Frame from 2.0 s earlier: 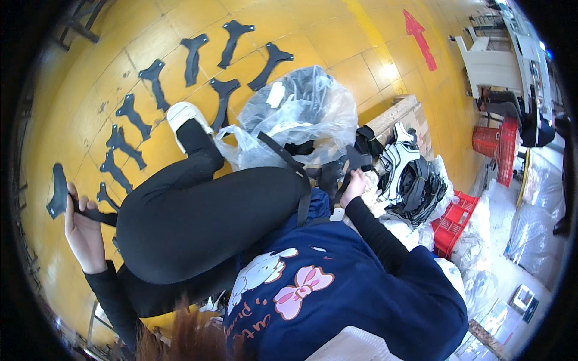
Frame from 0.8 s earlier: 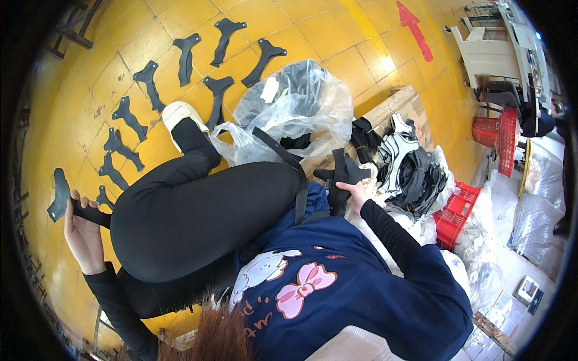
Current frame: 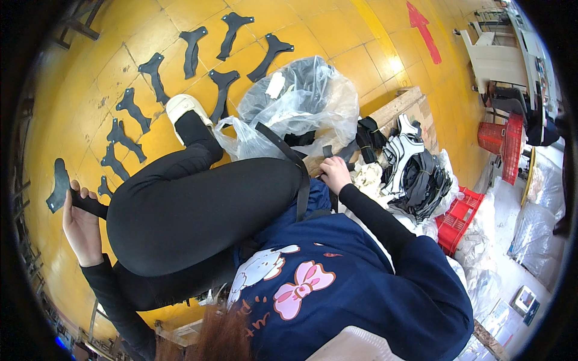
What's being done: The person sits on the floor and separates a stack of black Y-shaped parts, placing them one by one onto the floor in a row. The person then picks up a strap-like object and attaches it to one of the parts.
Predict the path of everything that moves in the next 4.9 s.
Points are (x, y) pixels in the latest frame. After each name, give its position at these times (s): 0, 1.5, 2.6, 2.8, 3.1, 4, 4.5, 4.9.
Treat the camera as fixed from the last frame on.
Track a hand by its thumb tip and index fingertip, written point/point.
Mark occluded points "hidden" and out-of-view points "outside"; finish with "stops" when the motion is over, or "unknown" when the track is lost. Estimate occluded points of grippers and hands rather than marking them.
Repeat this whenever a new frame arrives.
black Y-shaped part with white size label: (65, 192) (316, 176) (309, 144) (284, 161) (250, 162) (242, 168) (252, 163) (247, 166)
black Y-shaped part: hidden (341, 158) (341, 179) (388, 142) (353, 175) hidden hidden hidden
left hand: (68, 195)/(73, 184) (333, 164)/(329, 148) (311, 187)/(324, 155) (293, 185)/(305, 152) (252, 185)/(264, 159) (244, 187)/(256, 167) (256, 183)/(265, 161) (248, 189)/(257, 164)
right hand: (323, 175)/(322, 170) (354, 167)/(353, 157) (370, 182)/(373, 159) (405, 147)/(402, 137) (362, 169)/(362, 167) (328, 163)/(329, 153) (322, 162)/(324, 153) (345, 163)/(343, 159)

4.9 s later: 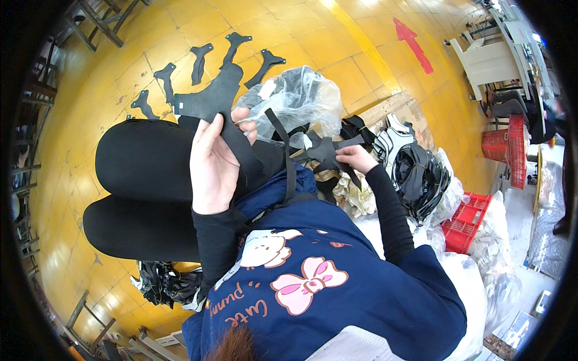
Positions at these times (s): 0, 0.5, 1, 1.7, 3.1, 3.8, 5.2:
black Y-shaped part with white size label: (214, 101) (218, 100) (247, 104) (232, 109) (108, 125) (129, 157) (207, 129)
black Y-shaped part: hidden hidden (343, 154) (282, 113) (152, 66) (331, 162) hidden
left hand: (212, 119)/(224, 104) (218, 117)/(228, 102) (245, 120)/(252, 120) (267, 137)/(271, 112) (123, 142)/(117, 100) (137, 179)/(137, 164) (218, 143)/(228, 124)
right hand: (333, 161)/(333, 158) (330, 168)/(338, 157) (353, 162)/(352, 163) (302, 118)/(300, 87) (196, 112)/(192, 94) (343, 174)/(343, 170) (363, 158)/(357, 158)

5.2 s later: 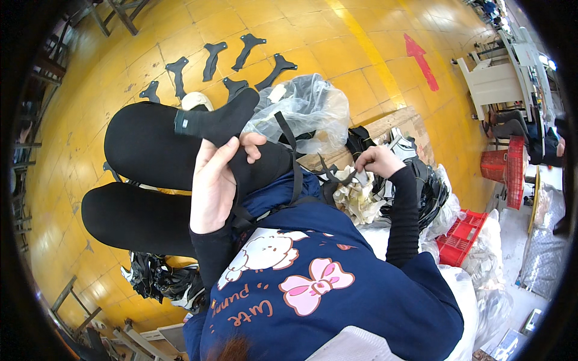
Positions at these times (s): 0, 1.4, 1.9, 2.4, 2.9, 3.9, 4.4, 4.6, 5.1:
black Y-shaped part with white size label: (221, 124) (138, 167) (127, 172) (144, 159) (140, 167) (143, 168) (145, 166) (156, 160) (173, 159)
black Y-shaped part: (334, 180) (343, 111) (145, 122) (160, 113) (149, 146) (330, 131) hidden hidden hidden
left hand: (232, 139)/(243, 121) (174, 147)/(167, 144) (141, 148)/(158, 112) (119, 153)/(162, 108) (139, 162)/(166, 114) (141, 169)/(167, 160) (144, 166)/(171, 175) (156, 159)/(186, 169) (173, 155)/(202, 164)
right hand: (366, 168)/(360, 168) (351, 117)/(355, 115) (347, 158)/(357, 154) (220, 163)/(214, 153) (207, 178)/(217, 177) (340, 151)/(336, 144) (328, 177)/(332, 180) (329, 175)/(335, 177) (325, 178)/(333, 181)

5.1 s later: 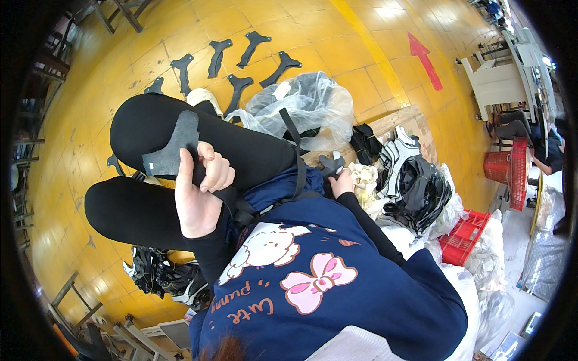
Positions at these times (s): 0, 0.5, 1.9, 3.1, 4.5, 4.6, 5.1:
black Y-shaped part with white size label: (179, 152) (189, 150) (173, 132) (126, 210) (114, 228) (121, 219) (141, 203)
black Y-shaped part: (331, 166) (335, 163) (263, 67) hidden hidden hidden hidden
bunch of black Y-shaped parts: hidden hidden hidden (334, 175) (156, 244) stops
black Y-shaped part: hidden hidden hidden hidden (225, 150) (212, 121) (185, 150)
left hand: (178, 148)/(207, 157) (190, 147)/(223, 142) (139, 143)/(199, 88) (127, 214)/(138, 181) (117, 224)/(124, 205) (123, 217)/(130, 191) (147, 201)/(147, 164)
right hand: (329, 176)/(337, 179) (339, 167)/(338, 166) (293, 116)/(290, 104) (325, 189)/(334, 184) (213, 158)/(211, 155) (210, 147)/(206, 142) (190, 172)/(183, 156)

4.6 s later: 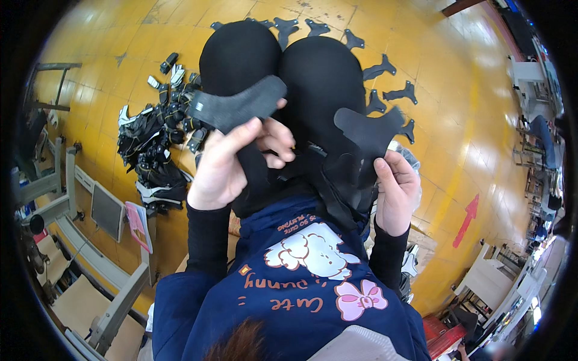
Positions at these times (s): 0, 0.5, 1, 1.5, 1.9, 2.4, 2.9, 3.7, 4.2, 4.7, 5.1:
black Y-shaped part with white size label: (237, 109) (284, 127) (258, 103) (249, 87) (243, 85) (225, 98) (219, 102) (198, 104) (226, 109) (258, 117) (277, 121)
black Y-shaped part: (372, 134) (344, 132) (324, 92) (307, 79) (298, 72) (294, 76) (289, 76) (321, 59) stops
black Y-shaped part: hidden hidden hidden hidden hidden hidden hidden hidden (357, 187) (372, 165) (322, 144)
left hand: (251, 115)/(277, 100) (311, 146)/(326, 109) (275, 101)/(300, 76) (252, 81)/(295, 70) (204, 72)/(276, 52) (169, 97)/(268, 58) (162, 97)/(270, 51) (159, 97)/(224, 60) unknown
right hand: (375, 163)/(374, 154) (354, 165)/(358, 144) (341, 134)/(346, 105) (331, 122)/(332, 93) (323, 147)/(323, 116) (326, 151)/(323, 129) (334, 147)/(329, 128) (367, 133)/(376, 122) (355, 185)/(363, 185) (382, 183)/(390, 160) (336, 167)/(348, 142)

